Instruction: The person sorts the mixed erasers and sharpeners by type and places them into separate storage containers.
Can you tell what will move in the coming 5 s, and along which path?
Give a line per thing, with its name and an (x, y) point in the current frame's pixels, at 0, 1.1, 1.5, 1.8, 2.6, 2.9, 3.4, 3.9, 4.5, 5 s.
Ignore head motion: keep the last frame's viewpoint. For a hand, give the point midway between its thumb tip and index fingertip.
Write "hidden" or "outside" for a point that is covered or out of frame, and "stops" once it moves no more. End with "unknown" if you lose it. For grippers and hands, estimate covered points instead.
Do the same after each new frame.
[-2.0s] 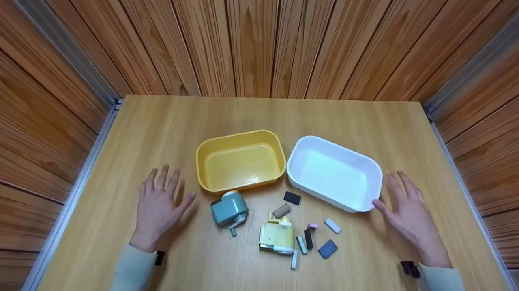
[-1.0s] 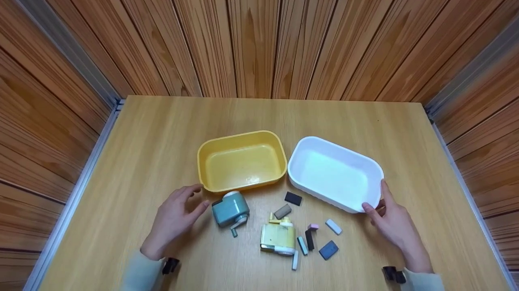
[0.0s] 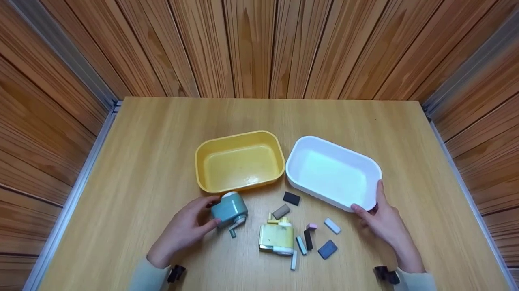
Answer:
teal hand-crank pencil sharpener: (230, 210) (230, 210) (231, 211) (230, 211) (229, 210) (228, 208) (228, 201) (229, 187) (233, 164) (236, 146)
left hand: (225, 209) (229, 213) (227, 213) (226, 214) (225, 213) (224, 210) (223, 203) (224, 189) (228, 167) (231, 149)

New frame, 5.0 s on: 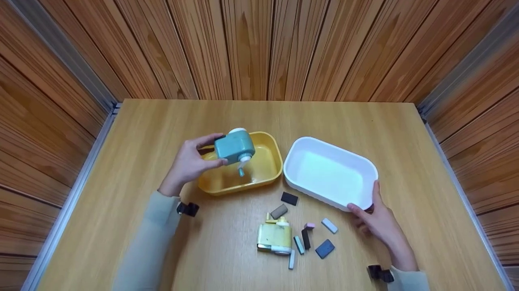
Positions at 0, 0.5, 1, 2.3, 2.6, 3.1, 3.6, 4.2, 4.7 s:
teal hand-crank pencil sharpener: (234, 146) (243, 139) (253, 141) (261, 155) stops
left hand: (230, 149) (237, 140) (250, 140) (260, 153) (261, 157) (259, 156) (259, 156) (260, 144) (262, 154)

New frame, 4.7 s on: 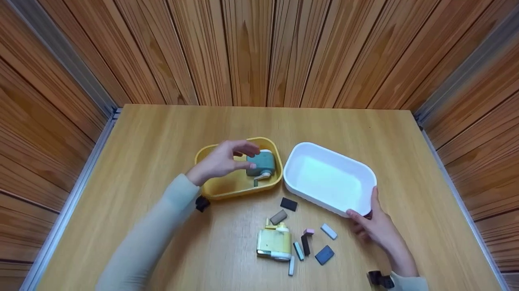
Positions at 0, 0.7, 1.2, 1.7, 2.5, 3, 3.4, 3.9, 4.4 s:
yellow hand-crank pencil sharpener: (274, 243) (274, 243) (274, 243) (274, 243) (274, 243) (271, 240) (264, 228) (253, 210) (241, 192)
left hand: (261, 159) (253, 199) (257, 227) (270, 242) (272, 244) (267, 242) (261, 230) (249, 213) (236, 196)

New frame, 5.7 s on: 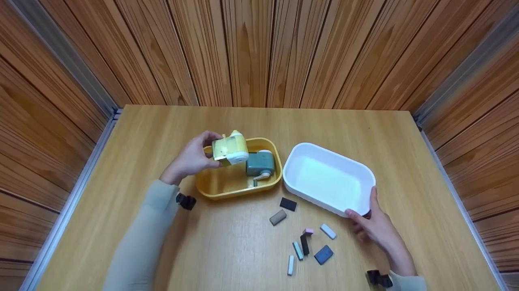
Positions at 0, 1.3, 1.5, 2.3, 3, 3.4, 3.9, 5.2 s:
yellow hand-crank pencil sharpener: (230, 149) (236, 159) (234, 161) (232, 170) stops
left hand: (226, 153) (232, 161) (230, 163) (228, 171) (230, 174) (229, 174) (229, 160) (191, 171)

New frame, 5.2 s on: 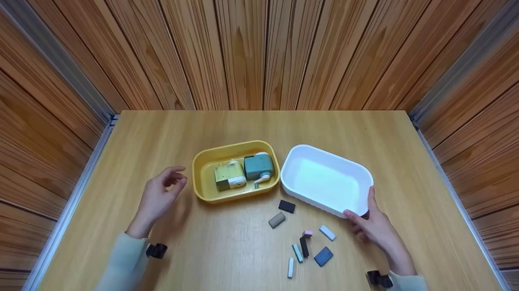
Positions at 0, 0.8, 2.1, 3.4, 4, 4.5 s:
left hand: (189, 175) (197, 182) (204, 183) stops
right hand: (363, 199) (363, 198) (364, 198) (333, 239) (324, 250) (322, 254)

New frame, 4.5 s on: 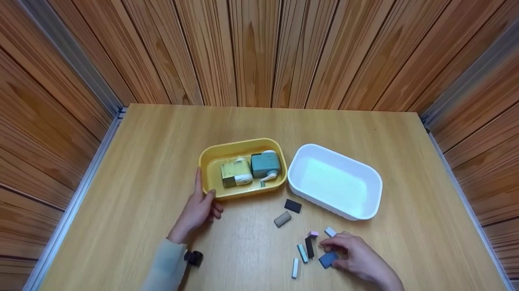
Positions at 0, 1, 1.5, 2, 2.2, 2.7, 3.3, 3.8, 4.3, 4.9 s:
wide dark blue eraser: (328, 259) (328, 256) (330, 251) (330, 244) (331, 239) (331, 231) (331, 219) (335, 205) (333, 195) (334, 183)
right hand: (328, 255) (326, 257) (329, 253) (331, 245) (332, 240) (331, 233) (331, 221) (334, 207) (333, 198) (335, 186)

